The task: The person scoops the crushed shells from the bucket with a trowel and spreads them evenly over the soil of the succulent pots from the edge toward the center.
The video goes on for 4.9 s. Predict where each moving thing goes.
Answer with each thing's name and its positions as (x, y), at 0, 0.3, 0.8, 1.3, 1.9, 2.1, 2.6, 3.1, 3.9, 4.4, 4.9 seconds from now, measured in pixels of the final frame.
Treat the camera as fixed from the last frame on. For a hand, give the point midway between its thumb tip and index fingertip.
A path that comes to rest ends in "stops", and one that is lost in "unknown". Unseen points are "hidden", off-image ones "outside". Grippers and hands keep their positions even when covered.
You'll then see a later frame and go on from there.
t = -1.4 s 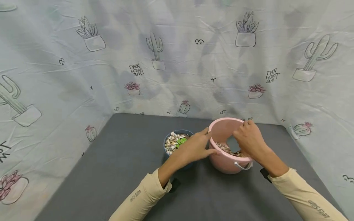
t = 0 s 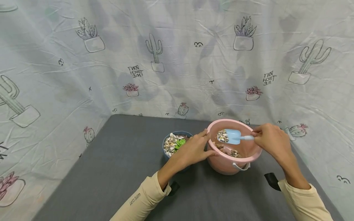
light blue plastic trowel: (237, 137) (240, 137) (226, 131) (193, 130) (186, 128) (186, 124) (223, 121) (235, 141) (223, 146) (232, 140) (238, 137)
left hand: (215, 144) (215, 144) (186, 136) (171, 146) (171, 147) (171, 146) (172, 148) (215, 146) (214, 152) (214, 146) (212, 146)
right hand: (252, 135) (257, 136) (244, 130) (207, 126) (199, 123) (201, 119) (244, 118) (244, 138) (234, 146) (246, 137) (254, 134)

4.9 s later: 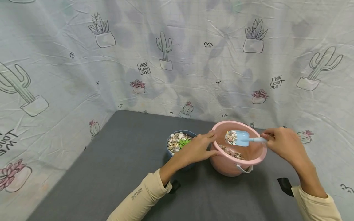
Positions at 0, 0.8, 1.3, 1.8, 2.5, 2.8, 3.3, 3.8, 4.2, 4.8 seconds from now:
light blue plastic trowel: (244, 139) (216, 130) (203, 131) (202, 128) (214, 122) (245, 131) (234, 146) (230, 146) (235, 140) (242, 135)
left hand: (219, 146) (178, 142) (178, 147) (177, 147) (178, 147) (179, 146) (218, 145) (218, 150) (218, 144) (211, 141)
right hand: (262, 137) (232, 126) (216, 126) (214, 123) (231, 119) (261, 127) (246, 143) (244, 145) (249, 137) (260, 132)

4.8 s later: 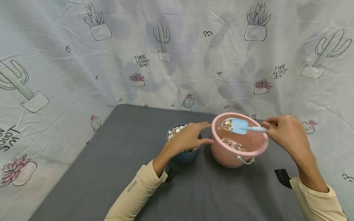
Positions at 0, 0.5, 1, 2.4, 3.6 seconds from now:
light blue plastic trowel: (243, 127) (216, 126) (207, 126) (238, 139) (240, 131)
left hand: (212, 134) (184, 138) (183, 140) (221, 138) (220, 140)
right hand: (262, 124) (232, 123) (222, 123) (247, 136) (258, 130)

